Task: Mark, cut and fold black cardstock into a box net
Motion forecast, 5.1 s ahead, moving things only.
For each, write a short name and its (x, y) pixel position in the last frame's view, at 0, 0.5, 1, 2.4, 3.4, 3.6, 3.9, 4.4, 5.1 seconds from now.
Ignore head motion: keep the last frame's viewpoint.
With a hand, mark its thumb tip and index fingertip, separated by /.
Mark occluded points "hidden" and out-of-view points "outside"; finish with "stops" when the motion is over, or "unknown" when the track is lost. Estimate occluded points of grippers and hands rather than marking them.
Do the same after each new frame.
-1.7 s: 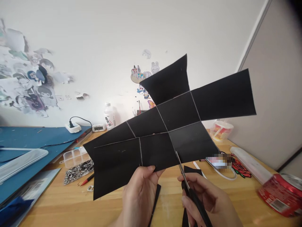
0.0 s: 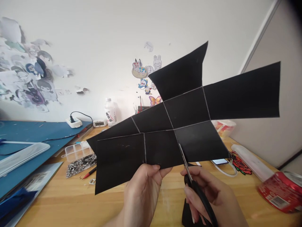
black-handled scissors: (192, 183) (193, 181) (194, 180) (194, 176) (194, 173) (196, 172) (196, 172) (197, 171) hidden
cross-shaped black cardstock box net: (187, 108) (189, 112) (189, 112) (194, 115) (195, 117) (193, 117) (192, 118) (192, 118) (180, 126)
left hand: (159, 163)/(173, 164) (161, 165)/(176, 159) (160, 167)/(175, 164) (161, 172)/(174, 167) (162, 173)/(179, 166) (161, 174)/(177, 164) (160, 174)/(174, 166) (160, 172)/(173, 165) (147, 153)/(144, 156)
right hand: (177, 185)/(181, 176) (180, 181)/(178, 174) (179, 181)/(180, 175) (180, 172)/(183, 161) (180, 170)/(187, 171) (184, 170)/(186, 168) (182, 175)/(187, 165) (183, 176)/(188, 169) unknown

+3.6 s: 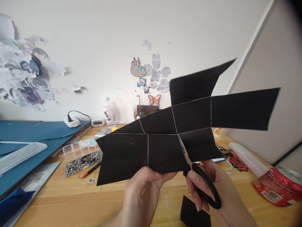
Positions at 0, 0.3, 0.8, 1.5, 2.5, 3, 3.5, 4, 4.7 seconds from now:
black-handled scissors: (194, 169) (195, 169) (196, 169) hidden (201, 167) (198, 139) (185, 122) (185, 128) (188, 130)
cross-shaped black cardstock box net: (192, 115) (191, 116) (191, 117) (179, 125) (178, 158) (171, 169) stops
two-panel black cardstock offcut: hidden hidden hidden (142, 137) (108, 167) (106, 166) stops
left hand: (160, 171)/(176, 162) (159, 171)/(173, 163) (159, 170)/(172, 162) (146, 151)/(143, 154) (112, 166)/(105, 166) (159, 127)/(164, 123) (159, 125)/(160, 121) (158, 124)/(156, 121) (159, 122)/(157, 120)

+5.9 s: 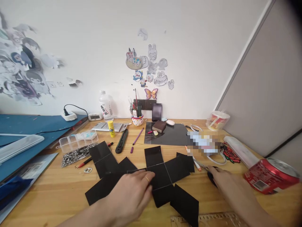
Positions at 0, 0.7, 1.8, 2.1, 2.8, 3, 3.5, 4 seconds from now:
cross-shaped black cardstock box net: (159, 176) (163, 179) (154, 178) (154, 179) (154, 177) (155, 177) (155, 172) (162, 167)
long black cardstock strip offcut: (109, 183) (113, 179) (113, 179) (113, 179) (113, 179) (113, 179) (113, 179) (124, 181)
small black cardstock scrap: (185, 204) (205, 182) (207, 184) stops
clear plastic ruler: (208, 219) (222, 199) (224, 201) stops
left hand: (149, 189)/(154, 176) (154, 205)/(162, 200) outside outside (158, 223)/(158, 222) (155, 219)/(156, 226) (125, 190)/(138, 187) (144, 202)/(151, 181)
right hand: (222, 177)/(209, 169) (206, 190)/(198, 175) (171, 226)/(167, 217) (171, 222)/(165, 217) (170, 222)/(164, 215) (167, 221)/(163, 211) (173, 205)/(168, 193) (161, 208)/(159, 194)

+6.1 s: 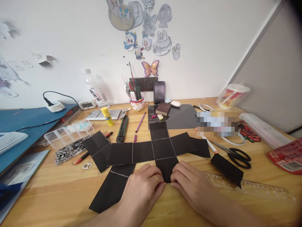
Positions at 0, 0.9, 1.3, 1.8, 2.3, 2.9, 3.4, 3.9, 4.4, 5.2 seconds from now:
left hand: (162, 180)/(163, 187) (158, 178)/(158, 186) (159, 176)/(155, 183) (158, 176)/(155, 182) (158, 177)/(156, 180) (161, 185)/(161, 197) (162, 188)/(170, 181) (165, 192)/(173, 180) (166, 191)/(168, 188) (159, 195)/(165, 189)
right hand: (173, 180)/(173, 186) (169, 178)/(172, 183) (170, 178)/(170, 183) (169, 178)/(171, 182) (169, 178)/(170, 181) (174, 177)/(176, 181) (178, 176)/(180, 181) (179, 174)/(183, 180) (180, 174)/(182, 178) (195, 198)/(179, 181)

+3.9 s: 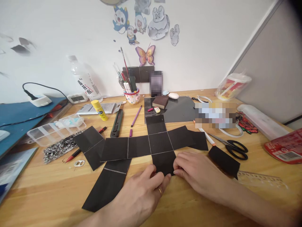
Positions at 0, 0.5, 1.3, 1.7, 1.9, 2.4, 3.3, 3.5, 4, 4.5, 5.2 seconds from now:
cross-shaped black cardstock box net: (160, 143) (161, 143) (160, 143) (160, 144) (160, 144) (162, 145) (149, 184) (156, 159) (164, 139) (159, 140) (157, 136)
left hand: (161, 187)/(170, 175) (163, 185)/(165, 182) (156, 189)/(162, 183) (154, 192)/(158, 189) (155, 192)/(157, 189) (150, 191)/(156, 182) (163, 169)/(165, 147) (158, 158)/(162, 146) (160, 170)/(159, 168) (163, 169)/(160, 172) (157, 169)/(160, 170)
right hand: (177, 168)/(180, 174) (177, 168)/(180, 172) (192, 192)/(176, 175) (192, 192)/(176, 174) (186, 190)/(169, 173) (203, 194)/(183, 177) outside/(178, 199) (186, 209)/(171, 177) (170, 177)/(167, 168) (173, 169)/(171, 173) (167, 168)/(165, 168)

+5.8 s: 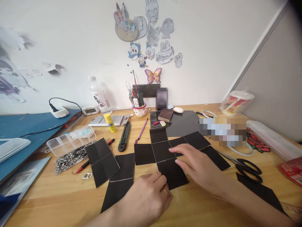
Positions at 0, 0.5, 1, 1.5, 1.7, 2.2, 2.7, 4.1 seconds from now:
left hand: (171, 193)/(165, 196) (172, 195)/(165, 194) (172, 194)/(168, 189) (169, 188)/(169, 193) (166, 192)/(168, 196) (155, 191)/(162, 203) (150, 187)/(168, 197) (167, 194)/(167, 194)
right hand: (177, 162)/(170, 157) (178, 193)/(173, 192) (181, 187)/(174, 178) (174, 184)/(173, 192) (174, 185)/(173, 193) (169, 185)/(171, 192) (167, 182)/(170, 186) (175, 180)/(176, 183)

